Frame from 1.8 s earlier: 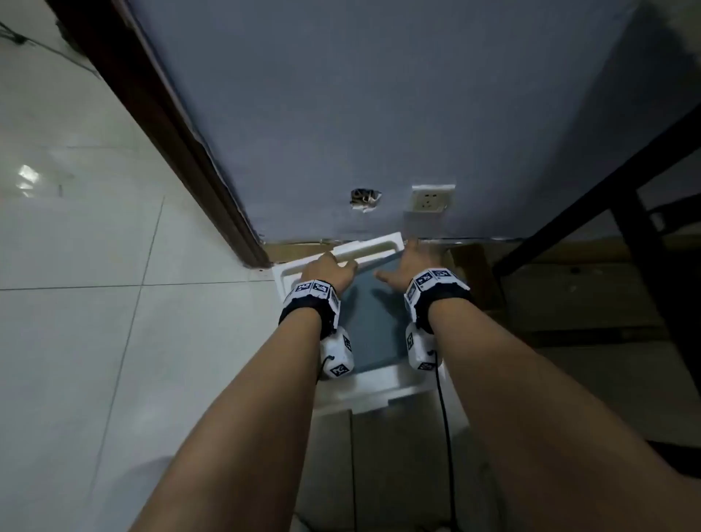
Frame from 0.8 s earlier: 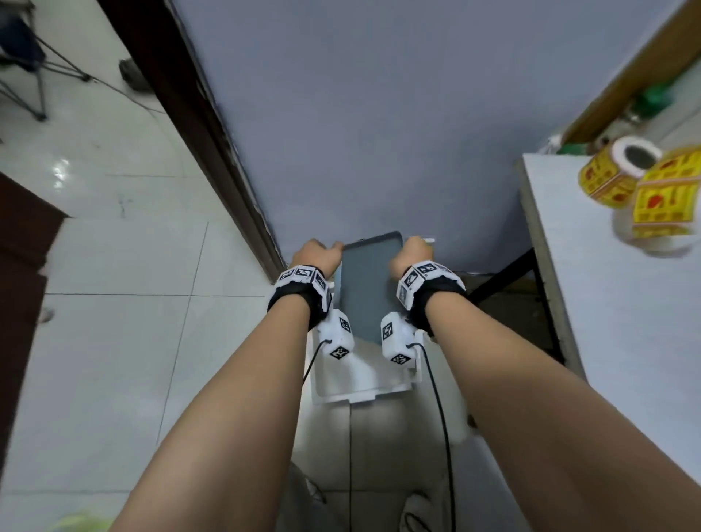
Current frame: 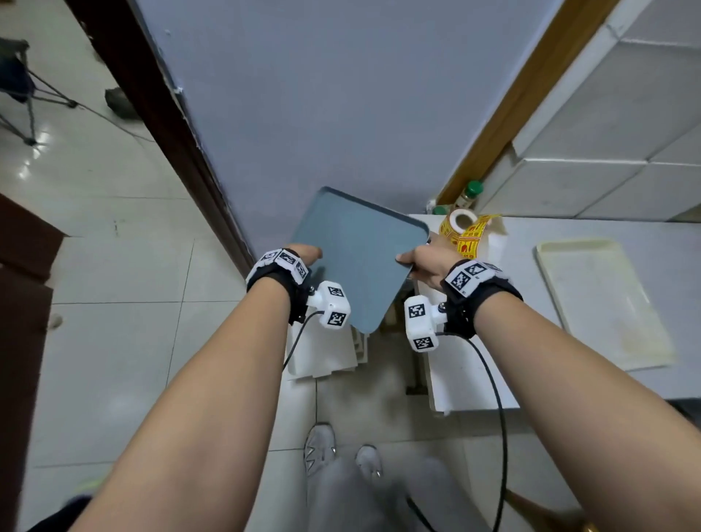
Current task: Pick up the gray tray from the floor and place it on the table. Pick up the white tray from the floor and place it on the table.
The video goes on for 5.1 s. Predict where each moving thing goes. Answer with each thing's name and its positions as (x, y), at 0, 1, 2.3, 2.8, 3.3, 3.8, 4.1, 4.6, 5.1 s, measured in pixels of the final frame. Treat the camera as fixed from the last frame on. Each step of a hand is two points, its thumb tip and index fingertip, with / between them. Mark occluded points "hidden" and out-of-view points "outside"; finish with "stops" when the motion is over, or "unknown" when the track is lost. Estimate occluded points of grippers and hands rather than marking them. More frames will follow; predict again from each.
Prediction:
gray tray: (357, 255) (543, 263) (601, 304) (589, 304) (590, 305) (594, 304) (593, 297) stops
left hand: (319, 255)/(306, 261) (502, 255)/(493, 247) (577, 301)/(571, 303) (566, 297)/(562, 296) (572, 296)/(570, 298) (575, 287)/(571, 294) (569, 270)/(561, 282) (459, 263)/(449, 276) (292, 313)/(287, 320)
right hand: (397, 263)/(399, 243) (624, 259)/(611, 243) (674, 305)/(661, 304) (651, 298)/(643, 298) (636, 302)/(655, 303) (638, 305)/(659, 306) (645, 273)/(654, 265) (532, 247)/(530, 241) (357, 305)/(362, 305)

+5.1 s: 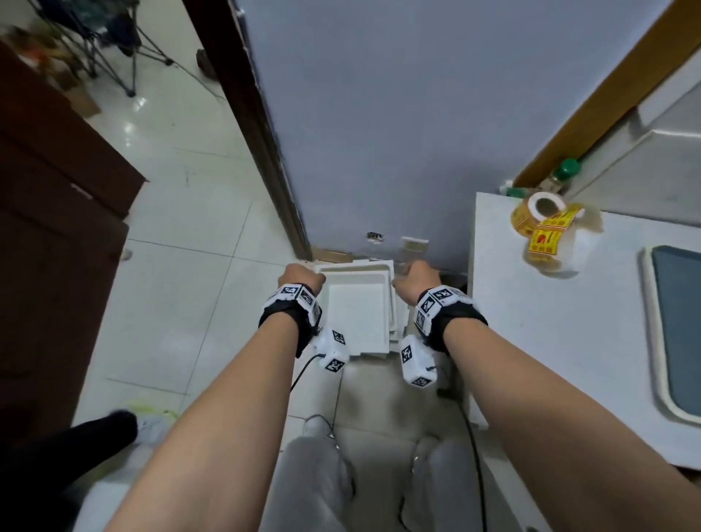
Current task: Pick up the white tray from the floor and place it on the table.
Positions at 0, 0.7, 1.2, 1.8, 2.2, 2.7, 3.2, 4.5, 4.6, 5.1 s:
white plastic tray: (356, 310) (350, 313) (353, 314) (351, 290) (356, 279) (391, 250) (533, 252) outside outside (694, 342)
left hand: (323, 279)/(318, 286) (325, 310)/(319, 314) (329, 320)/(323, 323) (316, 291)/(307, 295) (313, 281)/(302, 286) (337, 250)/(316, 254) (466, 243)/(436, 231) outside outside (646, 335)/(619, 328)
right hand: (395, 283)/(402, 285) (371, 311)/(387, 308) (382, 320)/(388, 317) (391, 294)/(395, 292) (406, 282)/(408, 281) (477, 255)/(479, 251) (695, 284)/(689, 287) outside outside outside

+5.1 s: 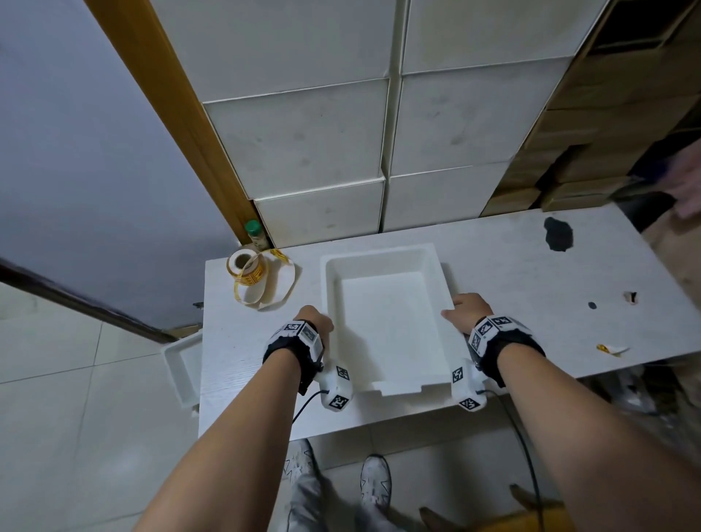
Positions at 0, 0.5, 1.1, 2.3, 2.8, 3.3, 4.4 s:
white plastic tray: (389, 319) (387, 317) (386, 317) (402, 307) stops
left hand: (327, 334)/(322, 332) (331, 320)/(324, 319) (334, 317)/(327, 316) (252, 336)/(257, 338) (119, 374)/(136, 370) (7, 410)/(29, 407) (154, 373)/(156, 376)
right hand: (446, 313)/(448, 316) (450, 314)/(447, 315) (451, 313)/(447, 314) (368, 270)/(371, 252) (212, 312)/(218, 292) (107, 361)/(112, 362) (213, 359)/(228, 350)

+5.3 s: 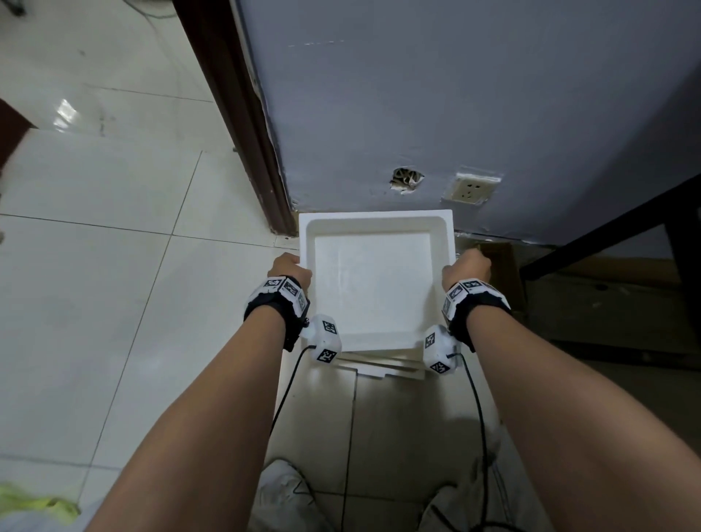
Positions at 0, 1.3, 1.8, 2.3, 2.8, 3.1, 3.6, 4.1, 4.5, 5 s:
white plastic tray: (378, 281) (412, 322) (461, 344) outside hidden hidden hidden hidden hidden hidden
left hand: (305, 272)/(305, 267) (337, 259)/(326, 243) (270, 280)/(260, 279) outside/(277, 91) unknown
right hand: (454, 270)/(458, 273) (491, 205)/(448, 188) (578, 227)/(651, 197) outside unknown

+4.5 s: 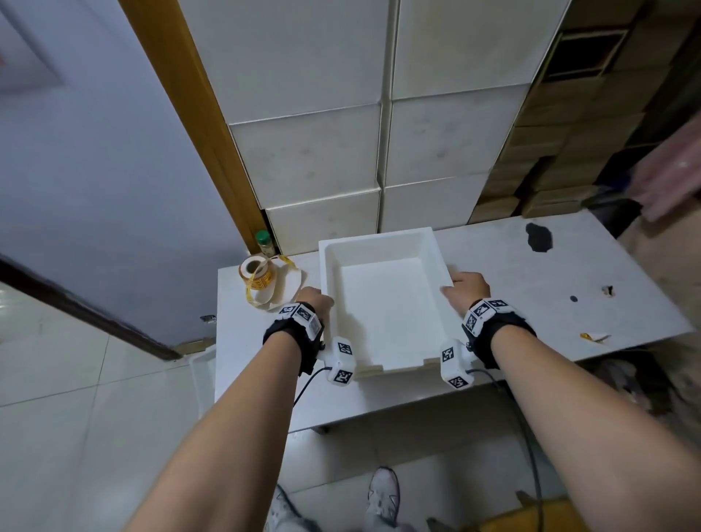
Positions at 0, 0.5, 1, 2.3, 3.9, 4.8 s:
white plastic tray: (388, 301) (386, 301) (386, 314) (452, 293) stops
white plastic tray: (203, 378) (203, 378) (203, 378) (203, 378) (225, 381) (177, 379)
left hand: (330, 306)/(331, 310) (334, 301)/(326, 296) (333, 319)/(332, 316) (80, 378)/(93, 377) (195, 389)/(197, 389) (141, 369)/(139, 361)
right hand: (448, 290)/(442, 289) (443, 287)/(443, 289) (449, 306)/(441, 304) (178, 313)/(181, 305) (245, 377)/(255, 370) (202, 355)/(205, 351)

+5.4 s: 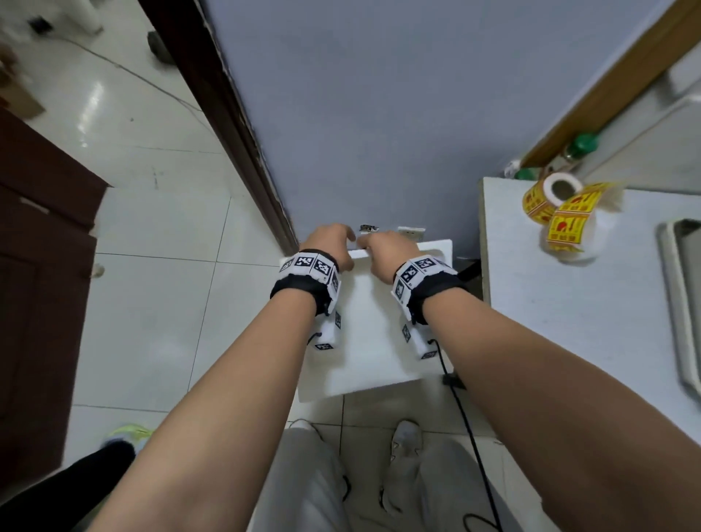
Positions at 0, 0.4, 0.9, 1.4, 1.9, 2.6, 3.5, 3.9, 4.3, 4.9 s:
white plastic tray: (370, 320) (372, 295) (456, 235) (559, 223) outside outside outside outside outside outside
left hand: (344, 263)/(351, 237) (308, 259)/(313, 249) (347, 244)/(341, 234) (422, 206)/(416, 205) (602, 145)/(570, 145) outside outside outside/(655, 313) outside outside/(683, 329)
right hand: (381, 255)/(359, 251) (418, 249)/(423, 191) (520, 229)/(556, 202) outside/(688, 197) outside outside outside outside outside outside

